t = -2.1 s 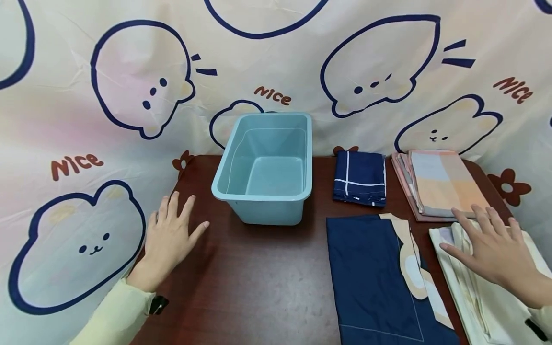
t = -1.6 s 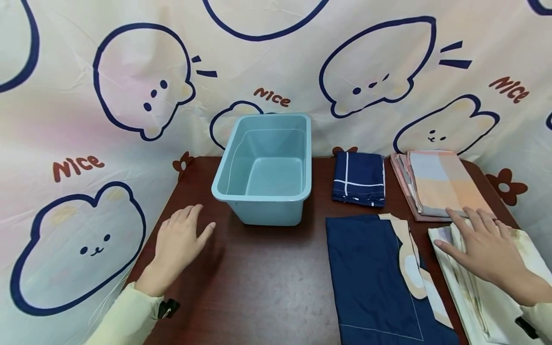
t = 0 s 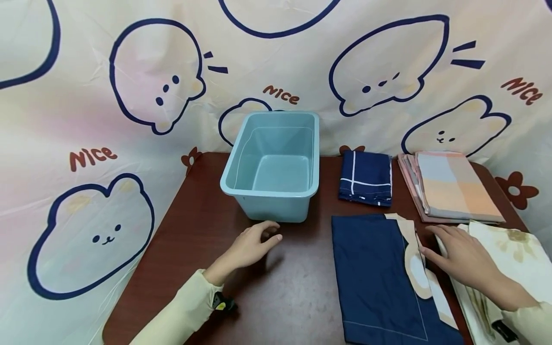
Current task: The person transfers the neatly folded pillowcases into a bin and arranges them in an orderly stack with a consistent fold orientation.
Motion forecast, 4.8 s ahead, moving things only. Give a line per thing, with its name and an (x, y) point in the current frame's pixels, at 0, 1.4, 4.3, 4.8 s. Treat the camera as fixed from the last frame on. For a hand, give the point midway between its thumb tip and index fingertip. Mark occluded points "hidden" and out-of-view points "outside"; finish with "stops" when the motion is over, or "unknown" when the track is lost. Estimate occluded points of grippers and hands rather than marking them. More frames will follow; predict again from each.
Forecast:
navy pillowcase with beige print: (391, 275) (391, 275) (393, 268) (393, 261)
left hand: (275, 231) (331, 246) (346, 251) (346, 238)
right hand: (416, 239) (411, 247) (410, 257) (414, 250)

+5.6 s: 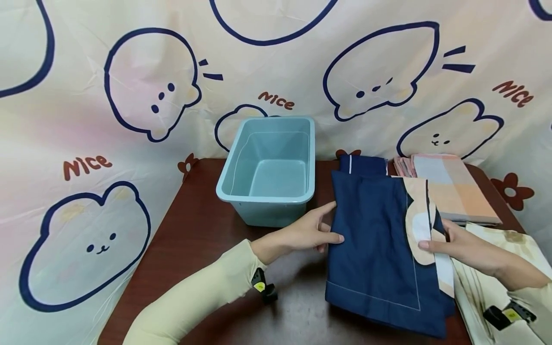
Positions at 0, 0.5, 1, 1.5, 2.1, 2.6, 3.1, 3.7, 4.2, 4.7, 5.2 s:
navy pillowcase with beige print: (388, 245) (384, 235) (378, 224) (368, 213) (353, 200) (338, 190) (322, 180) (306, 175) (293, 168) (282, 160) (273, 155)
left hand: (335, 218) (332, 207) (322, 196) (313, 185) (298, 174) (284, 165) (272, 157) (258, 154) (249, 147) (241, 138) (238, 132)
right hand: (411, 227) (409, 219) (404, 212) (396, 199) (381, 187) (364, 174) (349, 165) (332, 160) (318, 154) (307, 145) (301, 139)

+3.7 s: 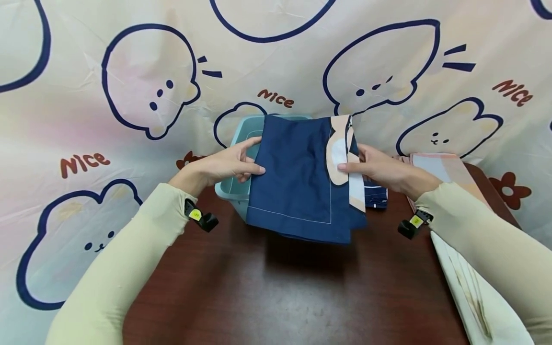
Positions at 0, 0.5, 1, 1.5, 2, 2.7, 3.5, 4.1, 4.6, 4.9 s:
navy pillowcase with beige print: (305, 173) (292, 166) (280, 158) (273, 153) (270, 151) (267, 153) (266, 158) (268, 161) (267, 162) (275, 176)
left hand: (258, 152) (248, 145) (241, 136) (237, 130) (239, 123) (234, 134) (240, 140) (243, 144) stops
right hand: (332, 159) (318, 152) (306, 144) (300, 137) (294, 135) (285, 130) (286, 136) (285, 139) (284, 142) (280, 142)

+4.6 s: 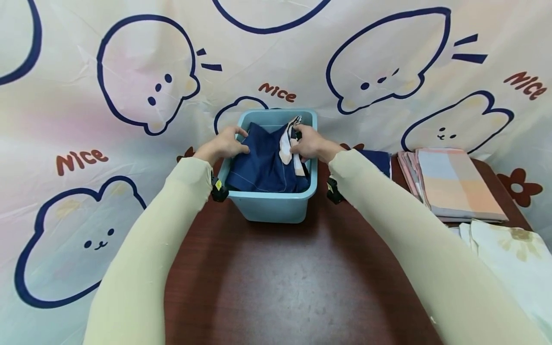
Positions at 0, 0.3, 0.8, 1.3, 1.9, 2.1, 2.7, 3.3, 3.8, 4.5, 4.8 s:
navy pillowcase with beige print: (268, 159) (276, 174) stops
left hand: (243, 143) (245, 142) (243, 140) (244, 137) (250, 133) (252, 133) (261, 136) (278, 145) (286, 155) (296, 165) (302, 168)
right hand: (286, 137) (282, 137) (282, 138) (282, 135) (286, 131) (288, 131) (304, 138) (323, 150) (331, 164) (345, 182) (350, 182)

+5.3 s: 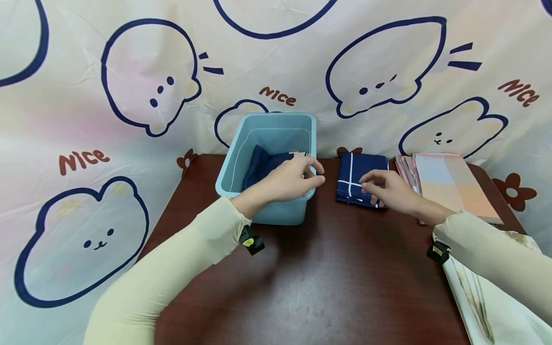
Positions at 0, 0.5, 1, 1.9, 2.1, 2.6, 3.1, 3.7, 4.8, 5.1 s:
navy pillowcase with white stripes: (361, 179) (361, 179) (361, 179) (361, 179) (361, 179) (361, 179) (363, 179) (369, 192) (373, 203) (373, 203)
left hand: (319, 176) (339, 190) (353, 201) (357, 208) (354, 202) (351, 195) (350, 192) (342, 188) (347, 197) (348, 197)
right hand: (355, 184) (362, 181) (368, 182) (384, 185) (384, 187) (383, 187) (383, 187) (382, 196) (381, 204) (383, 203)

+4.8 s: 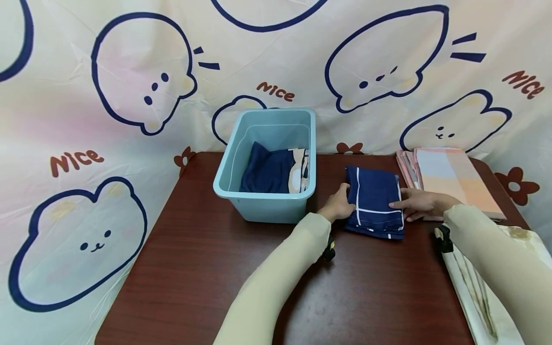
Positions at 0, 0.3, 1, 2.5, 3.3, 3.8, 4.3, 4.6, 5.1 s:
navy pillowcase with white stripes: (375, 201) (376, 201) (377, 202) (386, 194) (393, 189) (396, 189) (392, 184) (390, 182) (388, 177)
left hand: (348, 194) (349, 194) (350, 194) (358, 188) (365, 184) (366, 184) (361, 178) (359, 174) (354, 168)
right hand: (382, 200) (384, 199) (390, 198) (405, 190) (410, 184) (412, 182) (411, 177) (412, 173) (412, 167)

